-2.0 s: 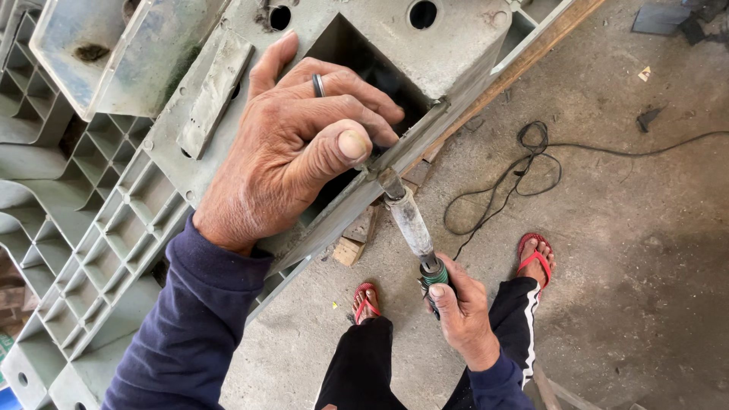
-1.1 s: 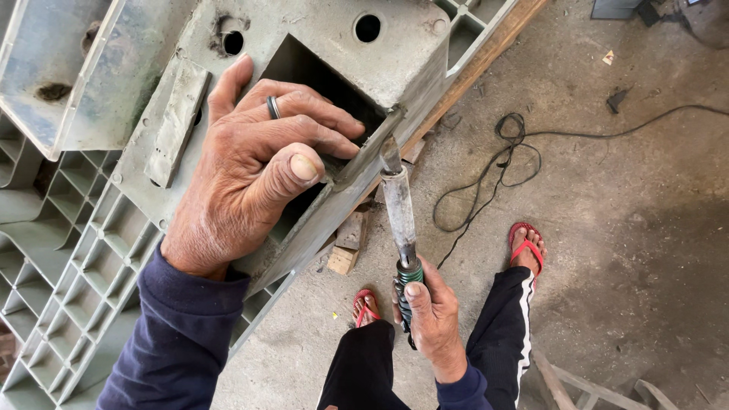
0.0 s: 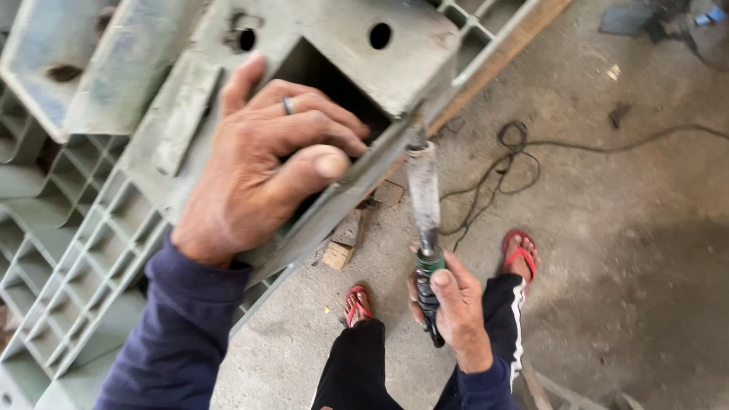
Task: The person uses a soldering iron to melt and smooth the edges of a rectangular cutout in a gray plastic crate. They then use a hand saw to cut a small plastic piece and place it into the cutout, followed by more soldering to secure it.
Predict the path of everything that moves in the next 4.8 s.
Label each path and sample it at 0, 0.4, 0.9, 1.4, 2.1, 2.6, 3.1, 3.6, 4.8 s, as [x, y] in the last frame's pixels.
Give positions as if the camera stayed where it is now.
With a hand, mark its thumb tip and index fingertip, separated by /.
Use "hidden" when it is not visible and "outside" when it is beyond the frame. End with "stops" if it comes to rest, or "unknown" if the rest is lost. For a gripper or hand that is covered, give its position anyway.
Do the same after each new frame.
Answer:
soldering iron with green handle: [427, 233] [406, 211] [401, 215] [415, 206] [412, 203] [390, 231] [389, 212] [366, 224] [354, 232]
left hand: [341, 164]/[347, 165] [274, 89]/[282, 77] [302, 94]/[293, 99] [301, 96]/[298, 98] [299, 99]/[296, 104] [294, 93]/[293, 99] [288, 91]/[292, 101] [289, 96]/[289, 106] [290, 94]/[291, 99]
right hand: [442, 274]/[417, 249] [415, 253]/[393, 227] [414, 260]/[392, 235] [433, 252]/[409, 227] [427, 247]/[410, 219] [400, 276]/[385, 247] [399, 260]/[379, 233] [372, 266]/[350, 243] [359, 274]/[337, 252]

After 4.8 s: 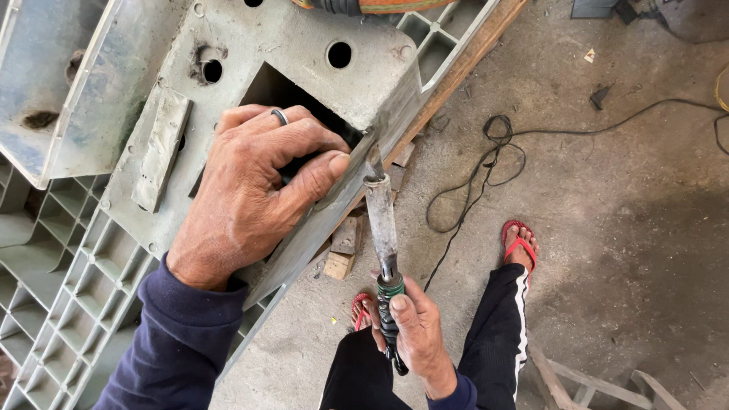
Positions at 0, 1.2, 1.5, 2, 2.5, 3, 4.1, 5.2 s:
soldering iron with green handle: [387, 259] [375, 284] [374, 287] [369, 298] [370, 304] [366, 311] [375, 292] [398, 287]
right hand: [400, 300]/[373, 279] [394, 323]/[358, 307] [393, 324]/[356, 310] [387, 337]/[354, 321] [388, 341]/[354, 323] [383, 348]/[353, 330] [390, 333]/[359, 315] [414, 326]/[383, 304]

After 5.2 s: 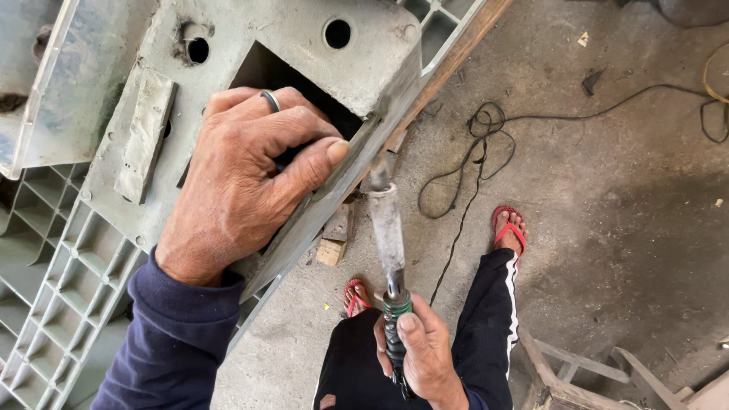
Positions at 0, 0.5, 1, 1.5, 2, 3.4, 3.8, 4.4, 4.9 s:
soldering iron with green handle: [394, 276] [393, 253] [413, 242] [454, 196] [469, 195] [369, 263] [382, 244] [385, 255] [385, 250]
left hand: [344, 150]/[338, 152] [344, 150]/[339, 152] [345, 151]/[341, 154] [352, 149]/[344, 144] [345, 125]/[339, 119] [338, 152]/[330, 146] [336, 150]/[333, 145] [343, 152]/[339, 147] [342, 148]/[338, 147]
right hand: [410, 314]/[378, 293] [406, 288]/[370, 272] [431, 284]/[398, 262] [474, 227]/[456, 205] [489, 228]/[470, 202] [377, 301]/[359, 277] [388, 282]/[368, 258] [397, 291]/[364, 274] [400, 282]/[365, 269]

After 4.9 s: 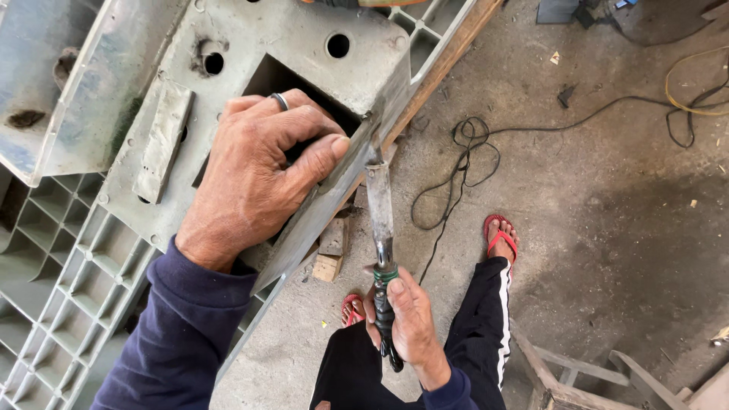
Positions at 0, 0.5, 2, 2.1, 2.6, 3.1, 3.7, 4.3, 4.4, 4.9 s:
soldering iron with green handle: [384, 249] [396, 239] [413, 225] [413, 223] [412, 228] [368, 274] [376, 272] [693, 149] [668, 94] outside
left hand: [344, 142]/[339, 144] [345, 143]/[340, 142] [344, 147]/[342, 147] [344, 145]/[341, 148] [344, 147]/[341, 149] [336, 139]/[336, 143] [306, 118]/[315, 122] [244, 71]/[230, 63] [240, 72]/[229, 62] [214, 57]/[200, 49]
right hand: [400, 279]/[365, 269] [413, 271]/[381, 258] [429, 260]/[405, 242] [426, 259]/[407, 239] [429, 265]/[403, 251] [384, 304]/[357, 297] [394, 302]/[373, 286] outside/[707, 193] outside/[702, 109] outside

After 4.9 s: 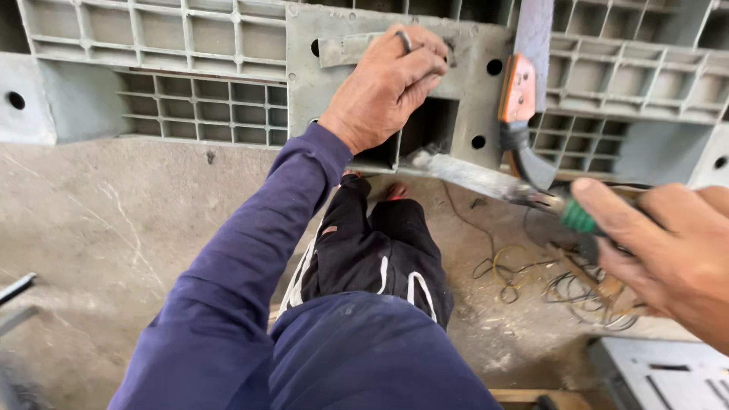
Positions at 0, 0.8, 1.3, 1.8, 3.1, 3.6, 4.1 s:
soldering iron with green handle: [544, 202] [516, 133] [518, 137] [523, 117] [446, 131] [471, 135] [459, 135]
left hand: [435, 81]/[437, 72] [432, 198]/[420, 178] [445, 190]/[424, 166] [395, 221]/[395, 232] [300, 79]/[296, 104] [295, 80]/[287, 90] [294, 82]/[287, 90]
right hand: [622, 257]/[586, 191] [598, 148]/[531, 104] [619, 159]/[554, 111] [620, 123]/[547, 86] [512, 98]/[486, 54] [543, 103]/[526, 57] [542, 97]/[480, 88]

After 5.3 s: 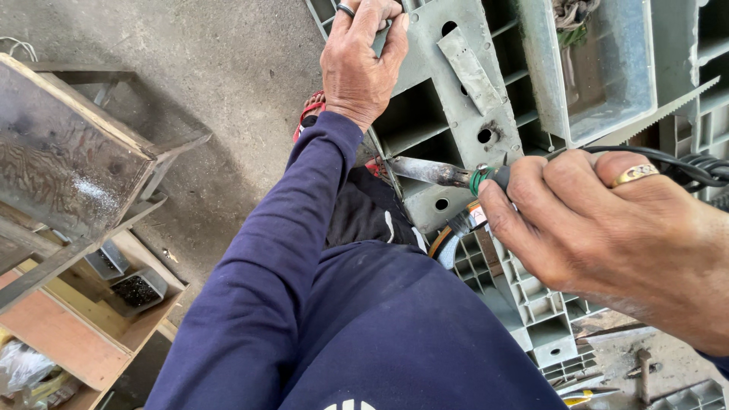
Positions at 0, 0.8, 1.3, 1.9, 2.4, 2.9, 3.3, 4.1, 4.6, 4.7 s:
soldering iron with green handle: [465, 178] [462, 195] [460, 189] [457, 184] [462, 200] [459, 196] [459, 182] [473, 262] [611, 249] [642, 269]
left hand: [404, 18]/[395, 16] [405, 21]/[397, 14] [405, 21]/[396, 18] [401, 20]/[394, 16] [405, 22]/[396, 19] [402, 21]/[395, 17] [403, 21]/[396, 18] [384, 11]/outside [389, 337]/[404, 292] [380, 352]/[398, 312]
right hand: [549, 190]/[502, 171] [523, 228]/[498, 187] [524, 218]/[496, 181] [515, 209]/[498, 175] [532, 230]/[498, 194] [523, 225]/[496, 189] [512, 208]/[499, 172] [494, 325]/[512, 273] [565, 360]/[545, 295] [557, 357]/[565, 300]

